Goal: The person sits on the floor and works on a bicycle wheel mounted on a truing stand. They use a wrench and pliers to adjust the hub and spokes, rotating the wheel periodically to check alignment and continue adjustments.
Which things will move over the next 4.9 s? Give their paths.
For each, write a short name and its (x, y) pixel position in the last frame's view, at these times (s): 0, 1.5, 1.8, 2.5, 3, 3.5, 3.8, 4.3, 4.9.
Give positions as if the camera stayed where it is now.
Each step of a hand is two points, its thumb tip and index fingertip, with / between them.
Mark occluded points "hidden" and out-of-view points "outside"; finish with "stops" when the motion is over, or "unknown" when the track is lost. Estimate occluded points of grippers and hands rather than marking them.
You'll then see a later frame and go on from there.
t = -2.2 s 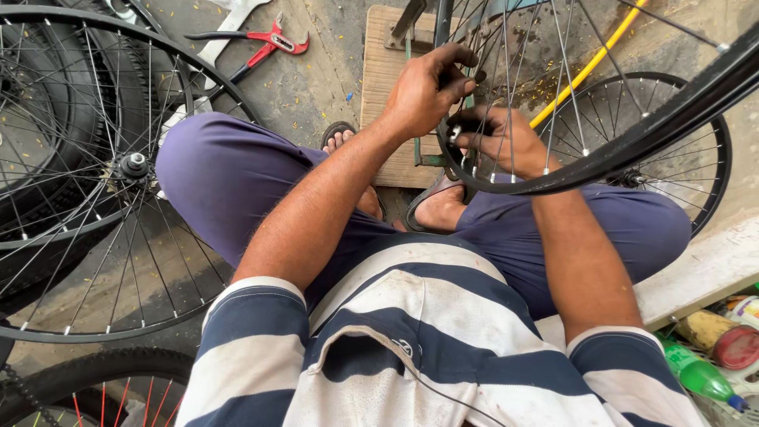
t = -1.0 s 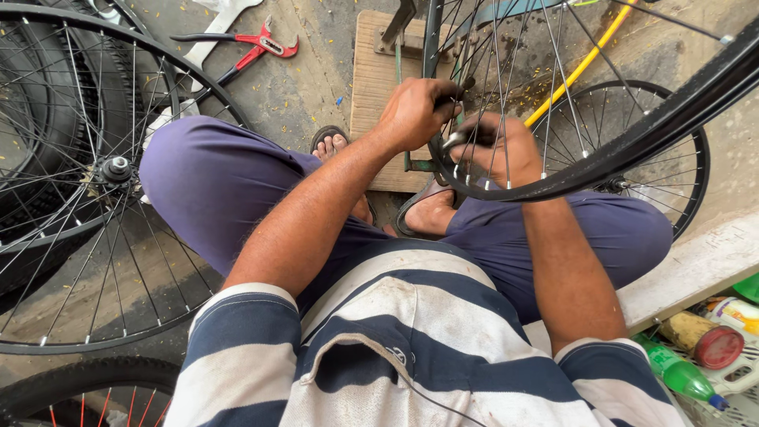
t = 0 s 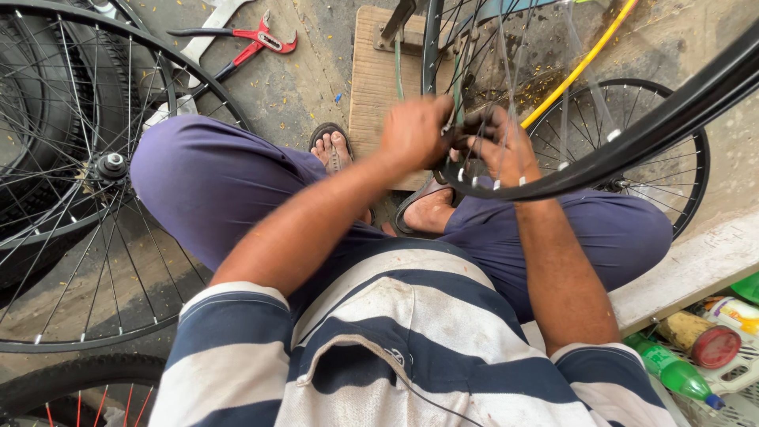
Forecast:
left hand: (459, 140)/(446, 119) (456, 118)/(454, 105) (448, 134)/(452, 114) (471, 103)/(456, 55) (470, 103)/(457, 58) (475, 103)/(461, 57) (479, 107)/(464, 64) (493, 111)/(479, 77) (486, 113)/(471, 71)
right hand: (464, 136)/(464, 117) (452, 147)/(457, 126) (444, 143)/(448, 124) (456, 137)/(453, 130) (452, 139)/(452, 127) (463, 138)/(461, 131) (474, 130)/(473, 118) (470, 154)/(453, 140) (458, 159)/(457, 138)

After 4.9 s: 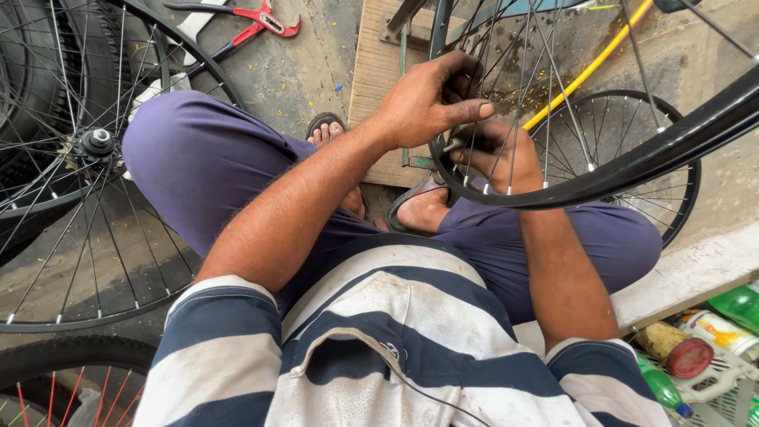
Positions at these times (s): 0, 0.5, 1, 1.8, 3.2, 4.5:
black spoked bicycle wheel: (584, 69) (581, 71) (575, 74) (580, 84) (548, 89) (563, 90)
small round metal spoke wrench: (453, 144) (456, 151) (447, 140) (449, 143) (482, 145) (460, 145)
left hand: (488, 114)/(475, 70) (493, 115)/(482, 75) (488, 114)/(475, 68) (477, 114)/(471, 69) (452, 204)/(466, 176) (480, 235)/(483, 196)
right hand: (456, 158)/(457, 136) (461, 156)/(452, 134) (439, 152)/(447, 131) (459, 147)/(450, 132) (477, 146)/(477, 136) (456, 140)/(448, 138)

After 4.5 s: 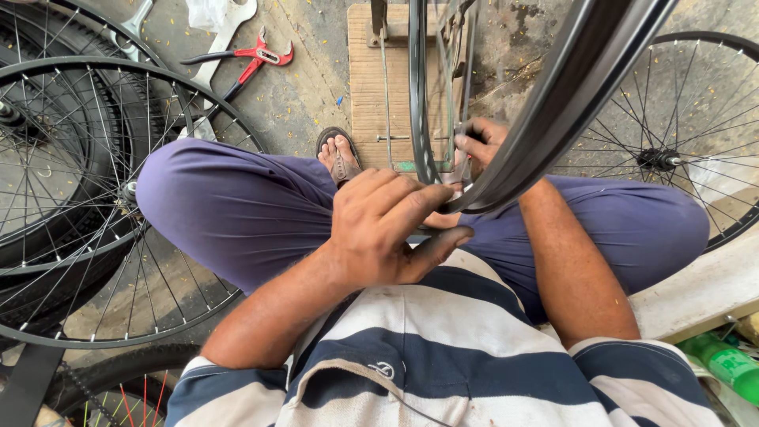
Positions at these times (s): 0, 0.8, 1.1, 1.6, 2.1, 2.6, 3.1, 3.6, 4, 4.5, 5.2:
black spoked bicycle wheel: (510, 69) (507, 69) (512, 67) (518, 65) (515, 69) (527, 60) (563, 32) (572, 21) outside (562, 27) (561, 34)
small round metal spoke wrench: (465, 134) (463, 142) (462, 146) (460, 147) (461, 143) (481, 116) (455, 125) (451, 128) (444, 136) (453, 139) (444, 140)
left hand: (453, 235)/(442, 196) (422, 199)/(425, 172) (439, 209)/(436, 175) (416, 186)/(417, 158) (424, 196)/(427, 171) (419, 172)/(419, 151) (445, 98)/(441, 81) (458, 139)/(447, 113) (452, 155)/(462, 128) (472, 148)/(459, 118) (465, 160)/(461, 127)
right hand: (457, 130)/(453, 128) (454, 132)/(450, 131) (458, 129)/(453, 134) (457, 130)/(454, 134) (462, 124)/(453, 133) (476, 122)/(481, 104) (453, 125)/(453, 104) (465, 163)/(472, 146) (458, 183)/(464, 172) (447, 183)/(453, 173) (454, 187)/(460, 179)

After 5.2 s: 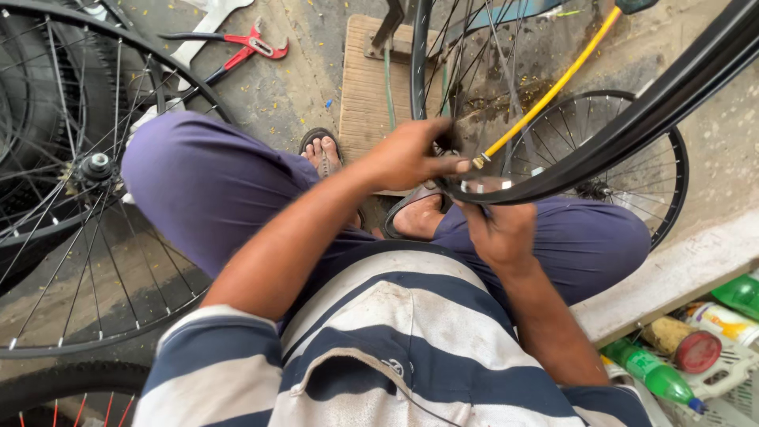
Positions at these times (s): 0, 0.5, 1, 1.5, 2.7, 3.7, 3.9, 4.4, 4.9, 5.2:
black spoked bicycle wheel: (563, 71) (559, 72) (561, 74) (555, 77) (568, 40) (560, 74) (559, 76) (561, 70) (565, 42) (569, 45)
left hand: (466, 171)/(460, 141) (462, 162)/(442, 136) (444, 103)/(442, 84) (453, 122)/(453, 104) (457, 164)/(444, 137) (448, 122)/(445, 110) (446, 145)/(444, 124) (458, 164)/(457, 145) (455, 155)/(445, 129) (454, 176)/(465, 157)
right hand: (458, 193)/(465, 186) (453, 190)/(461, 174) (463, 154)/(464, 135) (449, 147)/(452, 132) (451, 191)/(458, 177) (441, 143)/(444, 125) (447, 146)/(456, 133) (454, 192)/(466, 184) (448, 184)/(454, 176) (469, 202)/(474, 188)

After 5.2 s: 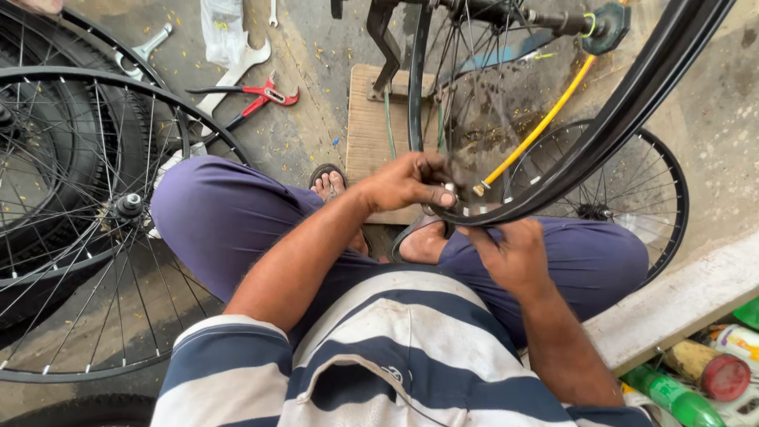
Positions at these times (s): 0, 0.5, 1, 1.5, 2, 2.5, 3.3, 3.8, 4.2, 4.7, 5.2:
black spoked bicycle wheel: (546, 83) (543, 101) (541, 116) (489, 135) (475, 127) (506, 132) (543, 119) (537, 119) (538, 114) (550, 59) outside
small round metal spoke wrench: (448, 190) (431, 158) (446, 178) (441, 182) (436, 187) (431, 191) (444, 185) (439, 180) (438, 180) (444, 191) (455, 187)
left hand: (452, 203)/(462, 185) (438, 162)/(427, 137) (453, 154)/(434, 102) (431, 154)/(420, 104) (436, 156)/(422, 111) (451, 158)/(435, 111) (459, 153)/(441, 108) (455, 151)/(438, 110) (455, 152)/(437, 111) (463, 156)/(442, 121) (473, 131)/(463, 122)
right hand: (468, 226)/(472, 213) (436, 166)/(438, 152) (452, 176)/(447, 164) (426, 179)/(419, 161) (420, 180)/(418, 154) (427, 206)/(428, 179) (445, 182)/(442, 166) (441, 179)/(439, 168) (436, 182)/(431, 168) (450, 186)/(449, 152) (478, 175)/(453, 149)

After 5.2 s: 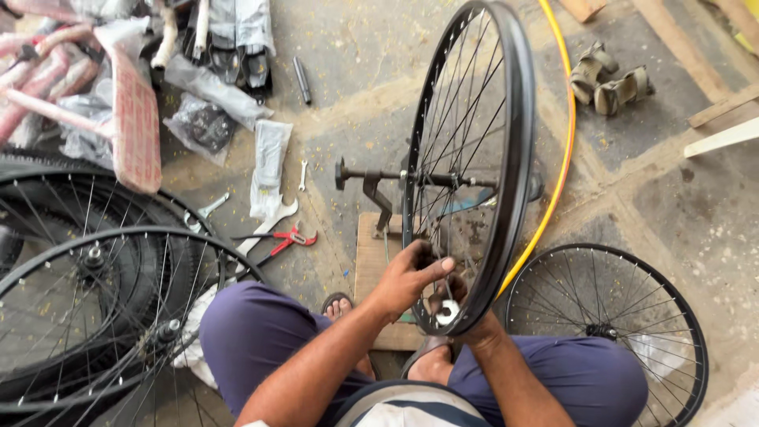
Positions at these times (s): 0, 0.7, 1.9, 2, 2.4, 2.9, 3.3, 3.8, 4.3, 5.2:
black spoked bicycle wheel: (468, 172) (469, 179) (506, 240) (507, 240) (502, 246) (473, 263) (464, 264) (473, 266) stops
small round metal spoke wrench: (447, 312) (430, 281) (429, 300) (431, 304) (439, 294) (436, 288) (434, 282) (455, 320) (449, 326) (447, 326)
left hand: (450, 264)/(444, 257) (429, 272)/(419, 240) (444, 281)/(429, 251) (445, 283)/(430, 253) (438, 269)/(417, 234) (429, 280)/(415, 245) (423, 267)/(412, 246) (418, 351)/(422, 323) stops
right hand: (464, 300)/(441, 279) (411, 282)/(425, 267) (426, 307)/(432, 295) (433, 312)/(439, 298) (438, 291)/(433, 282) (422, 306)/(414, 288) (422, 284)/(427, 268) (449, 298)/(447, 295) (441, 304)/(440, 305) (444, 305)/(438, 310)

